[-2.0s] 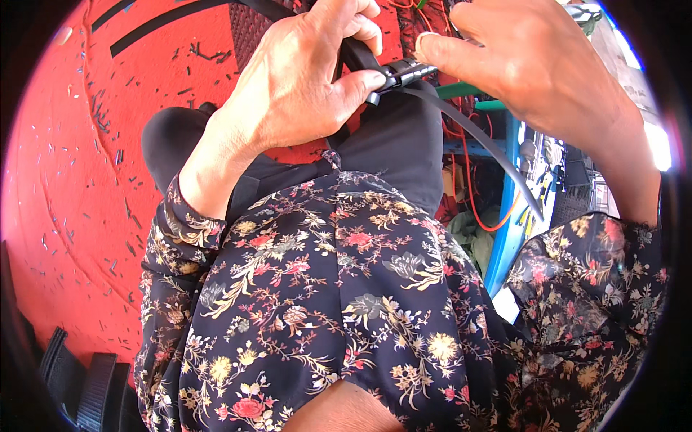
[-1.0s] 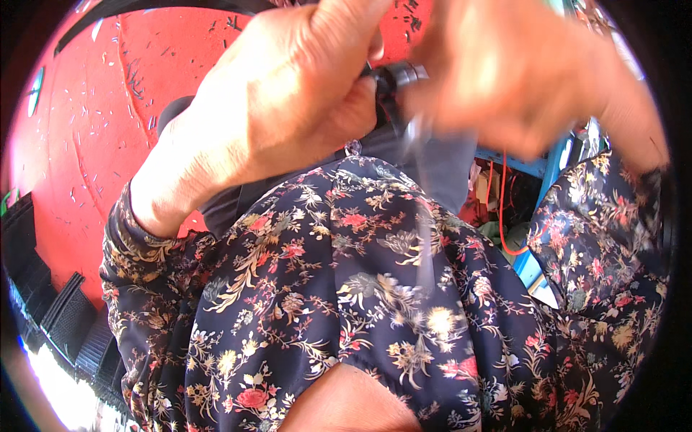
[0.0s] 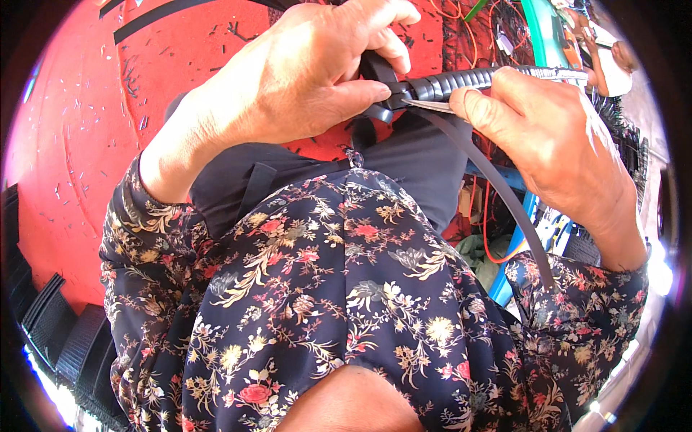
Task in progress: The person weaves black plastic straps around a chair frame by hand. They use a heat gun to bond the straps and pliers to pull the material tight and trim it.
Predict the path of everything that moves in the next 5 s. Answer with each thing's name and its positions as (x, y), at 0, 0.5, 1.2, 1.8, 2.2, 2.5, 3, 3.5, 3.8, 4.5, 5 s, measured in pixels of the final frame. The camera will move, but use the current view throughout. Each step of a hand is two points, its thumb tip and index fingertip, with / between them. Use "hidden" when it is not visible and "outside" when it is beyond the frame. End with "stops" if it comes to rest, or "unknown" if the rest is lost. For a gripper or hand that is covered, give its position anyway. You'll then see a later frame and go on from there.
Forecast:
black woven chair frame: (427, 86) (437, 75) (430, 52) (417, 59) (429, 54) (429, 55) (431, 59) (433, 58) (434, 58) (463, 31) (472, 27)
pointed metal weaving tool: (443, 107) (443, 92) (449, 82) (514, 106) (491, 157) (502, 132) (520, 119) (491, 141) (443, 153) (393, 90) (392, 63)
black plastic strap: (492, 173) (501, 174) (498, 122) (472, 64) (417, 87) (427, 92) (439, 96) (424, 91) (402, 80) (379, 36) (371, 19)
left hand: (361, 92)/(399, 13) (378, 88)/(419, 1) (366, 71)/(385, 1) (364, 75)/(381, 7) (367, 68)/(389, 3) (369, 70)/(395, 3) (375, 70)/(402, 5) (378, 69)/(395, 4) (372, 72)/(402, 5) (368, 51)/outside (341, 51)/outside
right hand: (494, 123)/(465, 95) (501, 120)/(472, 84) (483, 113)/(463, 78) (459, 86)/(457, 53) (427, 100)/(430, 79) (442, 101)/(447, 85) (454, 93)/(458, 80) (443, 96)/(441, 88) (415, 109)/(424, 101) (384, 76)/(406, 73) (380, 67)/(410, 58)

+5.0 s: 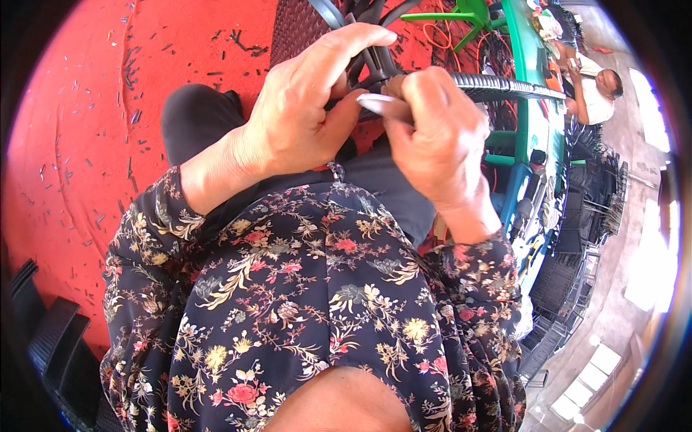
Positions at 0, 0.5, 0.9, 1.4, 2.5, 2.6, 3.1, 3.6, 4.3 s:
black woven chair frame: (460, 82) (411, 110) (415, 115) (411, 110) (342, 122) (334, 115) (311, 129) (325, 119) (334, 121)
pointed metal weaving tool: (389, 107) (423, 44) (399, 48) hidden (356, 113) (349, 101) (346, 104) (376, 103) (369, 73)
black plastic strap: (378, 67) (411, 122) (406, 137) (398, 58) (286, 150) (289, 152) (271, 151) (286, 118) (323, 96)
left hand: (348, 90)/(383, 33) (342, 106)/(362, 36) (367, 154)/(390, 109) (352, 112)/(383, 72) (334, 63)/(310, 68) (329, 62)/(309, 68) (339, 66)/(326, 68) (356, 53)/(329, 53) (315, 112)/(317, 92)
right hand: (378, 109)/(404, 105) (389, 77)/(383, 56) (384, 92)/(386, 75) (432, 6)/(449, 8) (328, 117)/(354, 75) (331, 113)/(349, 77) (330, 122)/(344, 93) (342, 116)/(356, 90) (348, 103)/(371, 89)

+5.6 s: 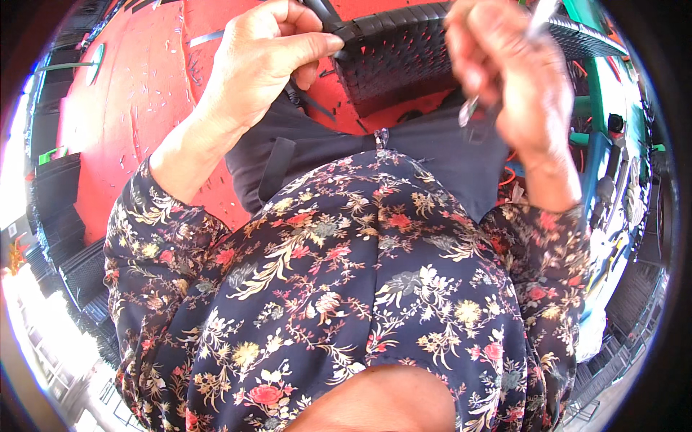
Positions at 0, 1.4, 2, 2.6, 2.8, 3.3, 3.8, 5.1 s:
black woven chair frame: (405, 59) (439, 37) (438, 47) (427, 52) (426, 57) (409, 84) (426, 144) (421, 125)
pointed metal weaving tool: (530, 30) (364, 81) (399, 99) outside (430, 10) (388, 47) (399, 98) (388, 83)
left hand: (321, 40)/(313, 33) (324, 32)/(343, 5) (360, 45)/(363, 14) (380, 75)/(330, 45) (393, 79)/(329, 80) (385, 112)/(331, 115) (377, 166)/(361, 121) (362, 137)/(354, 95)
right hand: (461, 16)/(444, 34) (365, 86)/(358, 67) (409, 109)/(398, 90) outside (435, 13)/(456, 10) (409, 34)/(426, 14) (408, 92)/(420, 65) (397, 89)/(404, 58)

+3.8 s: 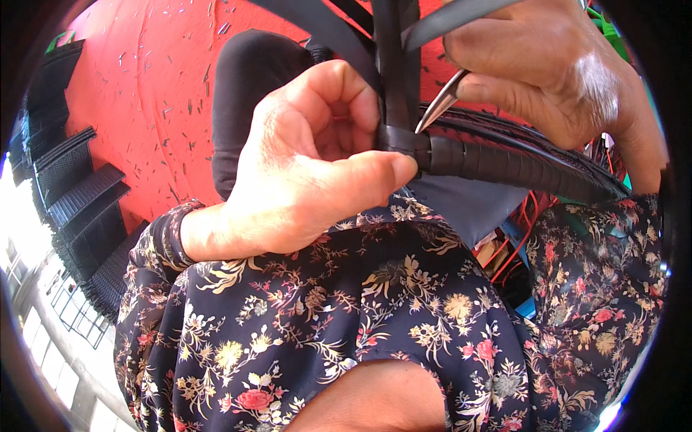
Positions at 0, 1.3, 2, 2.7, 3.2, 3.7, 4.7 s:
black woven chair frame: (454, 153) (459, 136) (465, 129) (479, 151) (452, 117) (427, 139) (482, 83)
pointed metal weaving tool: (446, 97) (441, 78) (448, 67) (449, 113) (417, 80) (448, 52) (460, 40)
left hand: (399, 162)/(391, 99) (397, 134)/(393, 70) (393, 116)/(385, 64) (415, 151)/(409, 89) (394, 41)/(382, 10) (358, 57)/(348, 42) (411, 59)/(432, 45)
right hand: (459, 95)/(482, 73) (450, 91)/(468, 57) (451, 76)/(470, 36) (464, 108)/(474, 100) (415, 77)/(439, 55) (377, 83)/(382, 61) (456, 18)/(442, 15)

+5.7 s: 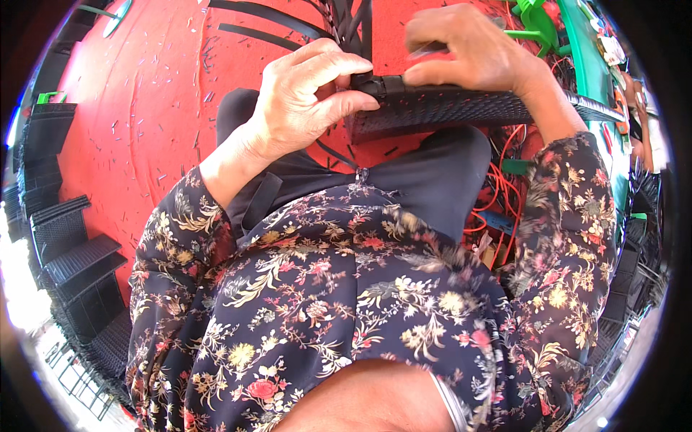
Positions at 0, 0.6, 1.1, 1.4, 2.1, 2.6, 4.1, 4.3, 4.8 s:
black woven chair frame: (416, 108) (421, 104) (442, 102) (446, 102) (437, 89) (440, 89) (362, 76) (369, 74) (441, 53)
pointed metal weaving tool: (430, 49) (440, 44) (467, 40) (472, 41) (465, 40) (453, 36) (398, 16) (399, 9) (505, 12)
black plastic strap: (335, 153) (355, 134) (372, 117) (384, 109) (386, 80) (424, 22) (278, 111) (319, 125) (408, 128)
left hand: (370, 107)/(363, 70) (370, 107)/(370, 86) (364, 112)/(372, 75) (365, 95)/(376, 76) (381, 70)/(404, 50) (388, 68)/(401, 53) (305, 68)/(285, 74) (321, 87)/(312, 88) (387, 102)/(395, 73)
right hand: (412, 63)/(419, 45) (424, 60)/(438, 55) (450, 53)/(463, 53) (456, 52)/(466, 52) (442, 45)/(444, 32) (431, 42)/(437, 31) (370, 13)/(372, 8) (377, 6)/(382, 6) unknown

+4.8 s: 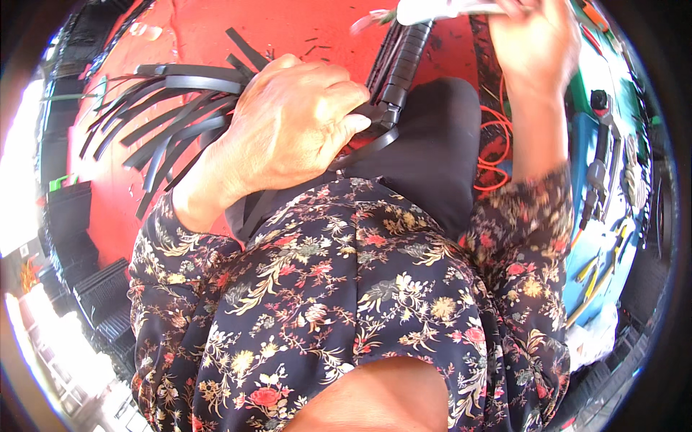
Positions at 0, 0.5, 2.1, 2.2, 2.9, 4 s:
black woven chair frame: (395, 67) (384, 85) (406, 104) (409, 103) (405, 95) (401, 100)
pointed metal weaving tool: (454, 9) (446, 176) (467, 169) (468, 171) (441, 154) (473, 142)
black plastic strap: (373, 146) (378, 167) (413, 181) (414, 181) (404, 171) (400, 173)
left hand: (350, 125)/(354, 95) (354, 150)/(357, 117) (380, 164)/(393, 128) (382, 164)/(393, 128) (382, 154)/(384, 127) (375, 158)/(376, 125)
right hand: outside (430, 178)/(423, 167) (517, 196)/(485, 160) (508, 203)/(481, 165) (485, 186)/(451, 149) (444, 186)/(457, 139)

